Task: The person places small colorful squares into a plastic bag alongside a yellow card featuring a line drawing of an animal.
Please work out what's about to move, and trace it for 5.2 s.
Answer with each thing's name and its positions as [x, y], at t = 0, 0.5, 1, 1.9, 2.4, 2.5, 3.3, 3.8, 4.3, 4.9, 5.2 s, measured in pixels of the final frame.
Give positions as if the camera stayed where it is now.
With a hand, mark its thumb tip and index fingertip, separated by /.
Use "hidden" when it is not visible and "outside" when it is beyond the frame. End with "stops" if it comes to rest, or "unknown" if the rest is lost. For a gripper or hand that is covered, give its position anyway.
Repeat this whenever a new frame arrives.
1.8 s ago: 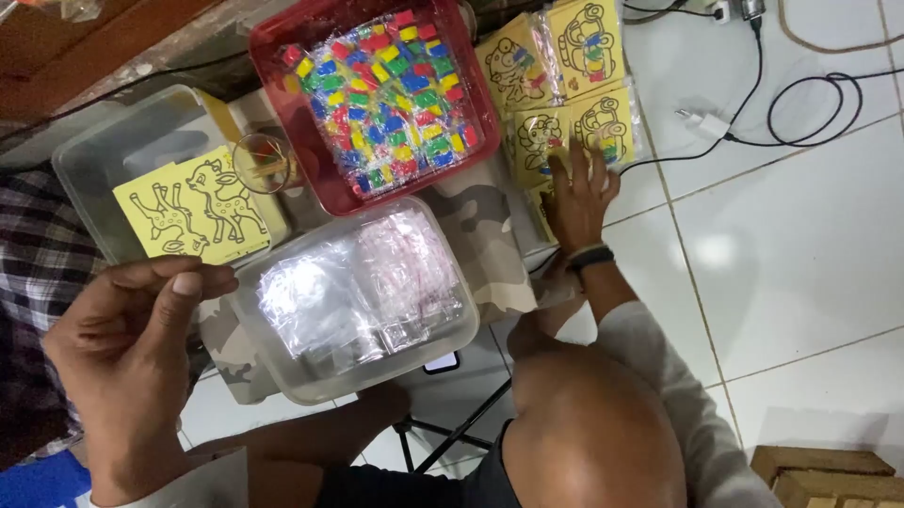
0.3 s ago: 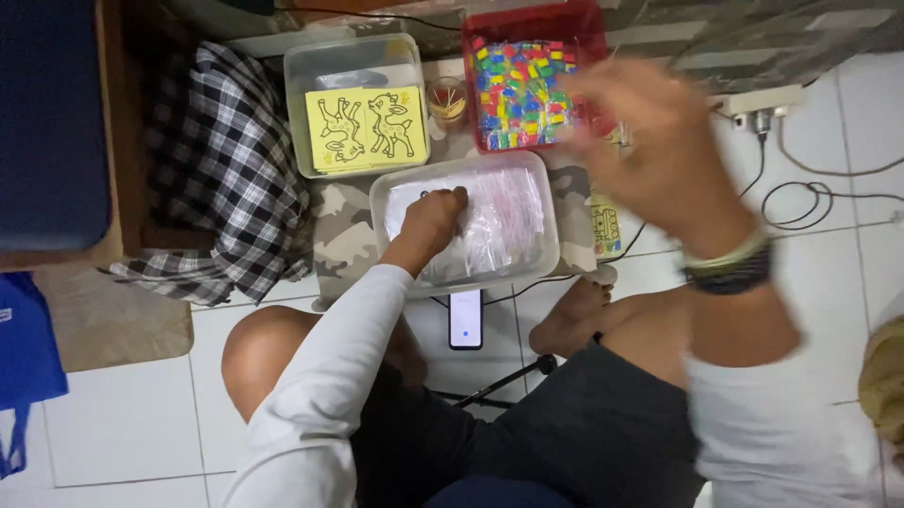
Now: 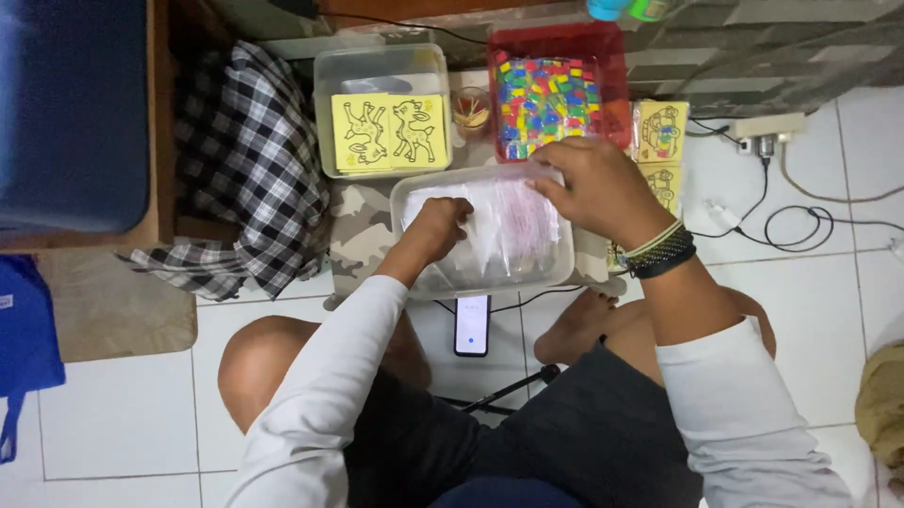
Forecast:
yellow card with deer drawing: [417, 133] [417, 133] [417, 133] [417, 133] [417, 133] [417, 133] [389, 137] [526, 21] [486, 60] [473, 99] [476, 99]
clear plastic zip bag: [473, 226] [484, 177] [486, 169] [444, 130] [308, 70] [297, 68] [285, 70] [345, 159] [401, 114] [418, 151] [426, 153]
left hand: [460, 237]/[470, 214] [464, 181]/[466, 157] [474, 185]/[485, 171] [430, 164]/[431, 145] [301, 115]/[291, 98] [299, 118]/[288, 100] [286, 117]/[282, 111] [347, 133]/[343, 126] [415, 163]/[415, 146] [426, 169]/[429, 150] [426, 167]/[430, 149]
right hand: [544, 187]/[538, 164] [507, 193]/[504, 134] [502, 145]/[500, 135] [461, 127]/[468, 135] [417, 144]/[393, 113] [419, 161]/[386, 116] [417, 109]/[373, 84] [571, 34]/[591, 56] [541, 51]/[544, 60] [529, 74]/[525, 89] [533, 73]/[529, 83]

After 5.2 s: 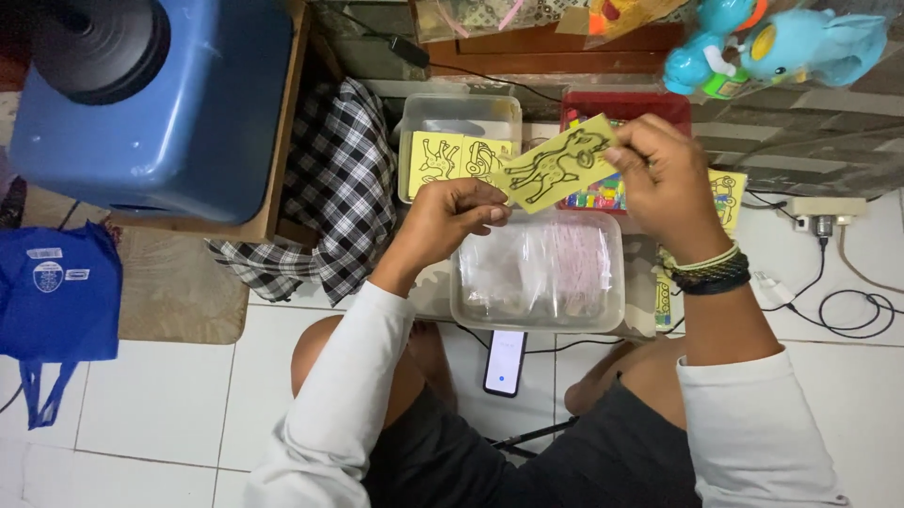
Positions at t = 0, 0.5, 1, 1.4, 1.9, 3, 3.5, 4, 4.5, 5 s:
yellow card with deer drawing: [557, 164] [520, 190] [502, 226] [512, 215] [495, 199] [503, 190] [509, 198] [513, 199] [516, 203] [463, 166]
clear plastic zip bag: [501, 202] [519, 186] [509, 209] [523, 197] [506, 170] [517, 170] [527, 180] [528, 179] [522, 182] [453, 137]
strip of small colorful squares: hidden hidden hidden hidden hidden [612, 126] [556, 172] [550, 197] [520, 223] [471, 183]
left hand: [500, 214]/[505, 199] [514, 214]/[511, 205] [514, 210]/[514, 195] [502, 223]/[504, 211] [491, 206]/[489, 198] [496, 199]/[483, 204] [504, 208]/[498, 201] [509, 209]/[504, 207] [511, 209]/[515, 192] [455, 155]/[458, 161]
right hand: [609, 148]/[603, 155] [552, 168]/[558, 165] [525, 208]/[523, 188] [555, 187]/[556, 183] [649, 182]/[640, 167] [645, 123]/[653, 103] [571, 169]/[565, 148] [561, 172]/[558, 149] [547, 169]/[548, 166] [544, 162]/[539, 154]

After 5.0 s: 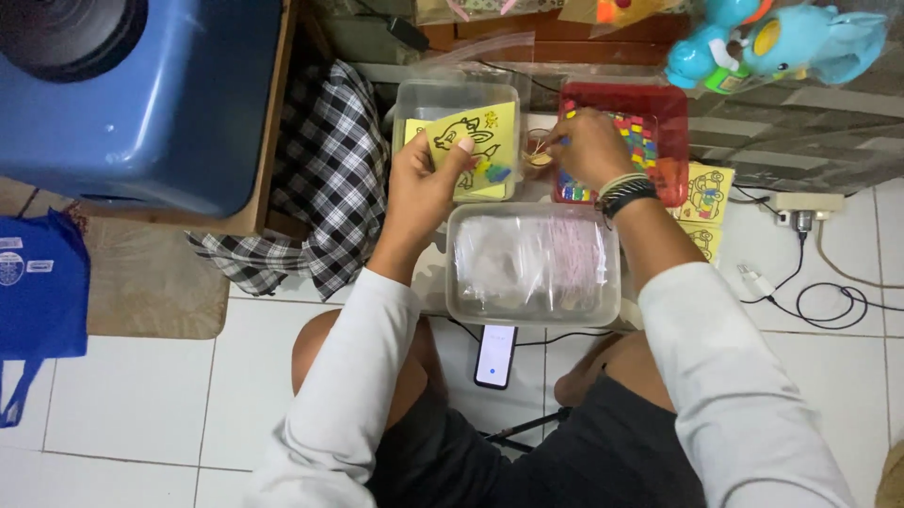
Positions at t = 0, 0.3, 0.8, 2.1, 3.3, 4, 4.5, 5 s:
yellow card with deer drawing: [472, 152] [470, 146] [472, 153] [533, 206] [532, 209] [521, 180] [524, 200] [523, 199]
clear plastic zip bag: [470, 121] [463, 115] [467, 120] [543, 189] [542, 192] [526, 158] [527, 180] [524, 173]
strip of small colorful squares: [487, 171] [494, 172] [480, 190] [515, 226] [513, 238] [513, 209] [529, 222] [518, 226]
left hand: [473, 140]/[474, 147] [471, 162]/[463, 138] [463, 143]/[463, 149] [525, 209]/[508, 206] [531, 212]/[512, 207] [504, 168]/[503, 174] [509, 154]/[517, 152] [511, 154]/[519, 152]
right hand: [553, 151]/[549, 143] [553, 150]/[552, 147] [554, 135]/[554, 137] [563, 167]/[569, 156] [560, 171]/[554, 165] [556, 167]/[565, 141] [542, 179]/[544, 163] [557, 169]/[554, 160]

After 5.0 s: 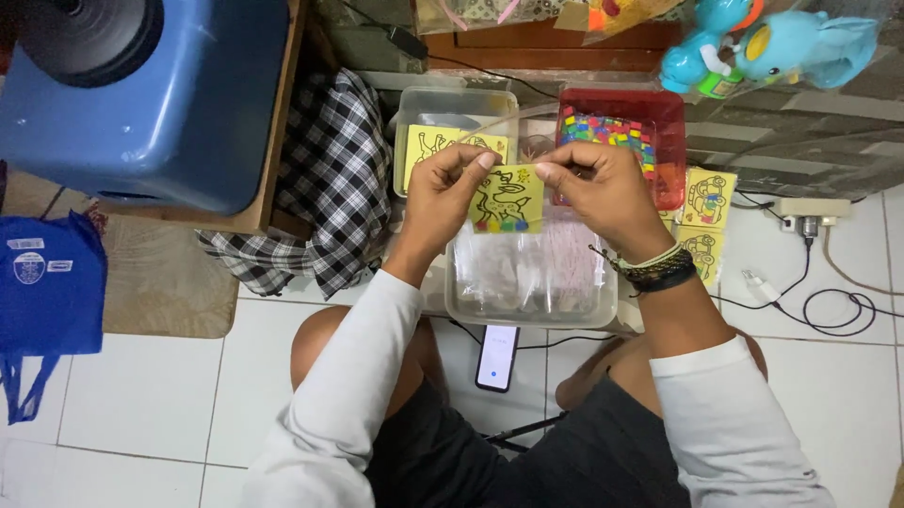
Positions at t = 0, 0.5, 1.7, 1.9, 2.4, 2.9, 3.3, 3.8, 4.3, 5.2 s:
yellow card with deer drawing: [507, 199] [487, 175] [510, 202] [510, 201] [519, 199] [516, 207] [514, 202] [518, 205] [515, 213] [553, 198]
clear plastic zip bag: [507, 174] [472, 148] [512, 182] [512, 181] [527, 172] [521, 188] [520, 176] [522, 190] [516, 209] [553, 198]
strip of small colorful squares: [503, 224] [497, 212] [505, 225] [502, 222] [505, 228] [504, 238] [503, 228] [509, 224] [505, 235] [550, 238]
left hand: [493, 155]/[502, 154] [448, 133]/[457, 132] [496, 163]/[497, 144] [488, 152]/[502, 155] [501, 186]/[476, 114] [513, 188]/[522, 165] [509, 184]/[515, 159] [507, 191]/[515, 169] [506, 193]/[507, 181] [518, 185]/[512, 180]
right hand: [540, 170]/[536, 161] [542, 186]/[529, 199] [535, 170]/[535, 167] [541, 161]/[538, 174] [560, 155]/[547, 167] [553, 150]/[551, 176] [550, 187]/[554, 153] [552, 184]/[554, 169] [549, 190]/[555, 187] [585, 192]/[591, 182]

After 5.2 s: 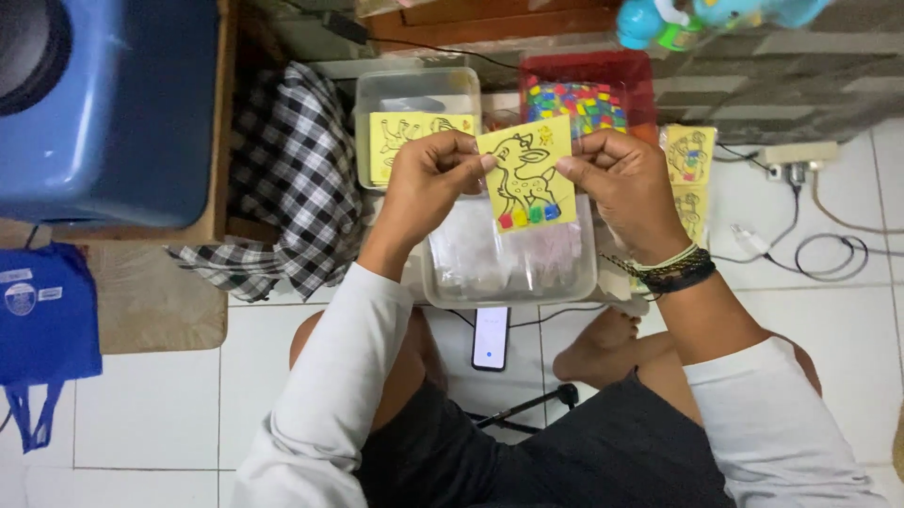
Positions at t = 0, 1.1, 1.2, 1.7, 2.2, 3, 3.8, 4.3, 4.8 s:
yellow card with deer drawing: [528, 174] [645, 293] [636, 285] [628, 275] [632, 266] hidden hidden hidden hidden
clear plastic zip bag: [528, 174] [645, 293] [636, 285] [628, 275] [632, 266] hidden hidden hidden hidden
strip of small colorful squares: [528, 216] [646, 311] [636, 303] hidden hidden hidden hidden hidden hidden
clear plastic zip bag: hidden hidden hidden hidden hidden hidden [531, 214] [510, 178] [458, 137]
left hand: [489, 162]/[483, 157] [500, 183]/[496, 174] [487, 186]/[487, 177] [495, 191]/[495, 180] [487, 200]/[489, 186] [495, 246]/[490, 204] [519, 231]/[521, 221] [497, 212]/[497, 197] [432, 161]/[431, 144]
right hand: [562, 164]/[568, 152] [661, 288]/[666, 288] [651, 282]/[653, 281] [643, 268]/[656, 269] [626, 278]/[643, 280] [566, 219]/[564, 203] [549, 210]/[546, 200] [527, 176]/[536, 147] [515, 141]/[515, 156]

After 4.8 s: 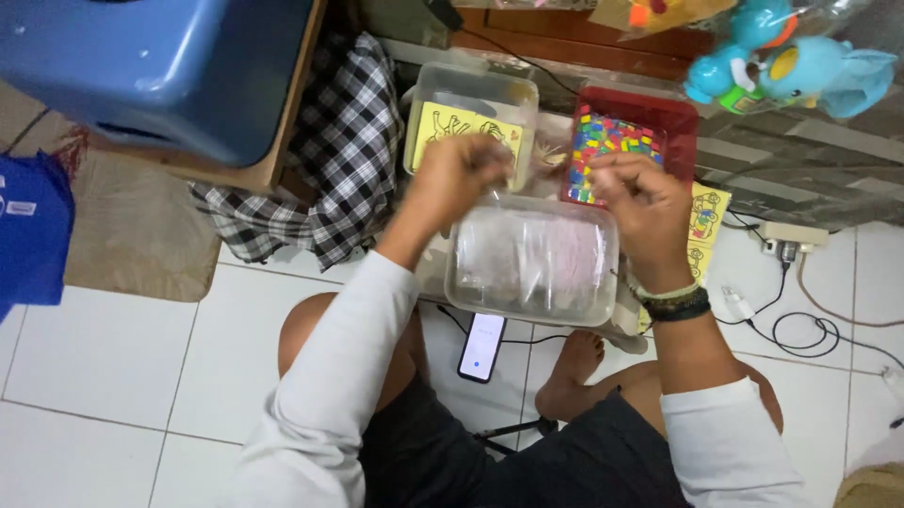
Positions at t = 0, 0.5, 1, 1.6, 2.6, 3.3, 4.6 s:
clear plastic zip bag: [534, 158] [443, 89] [440, 76] [489, 108] [562, 205] [587, 203] [551, 156]
yellow card with car drawing: [496, 138] [496, 138] [489, 163] [565, 157] [625, 173] [586, 208] [541, 174]
left hand: [503, 175]/[505, 158] [445, 129]/[440, 113] [426, 122]/[428, 104] [480, 139]/[477, 122] [573, 207]/[567, 216] [578, 217]/[571, 216] [527, 185]/[524, 176]
right hand: [594, 174]/[591, 188] [487, 192]/[506, 162] [486, 183]/[491, 128] [603, 149]/[599, 146] [681, 166]/[668, 169] [624, 177]/[624, 171] [665, 165]/[659, 158]

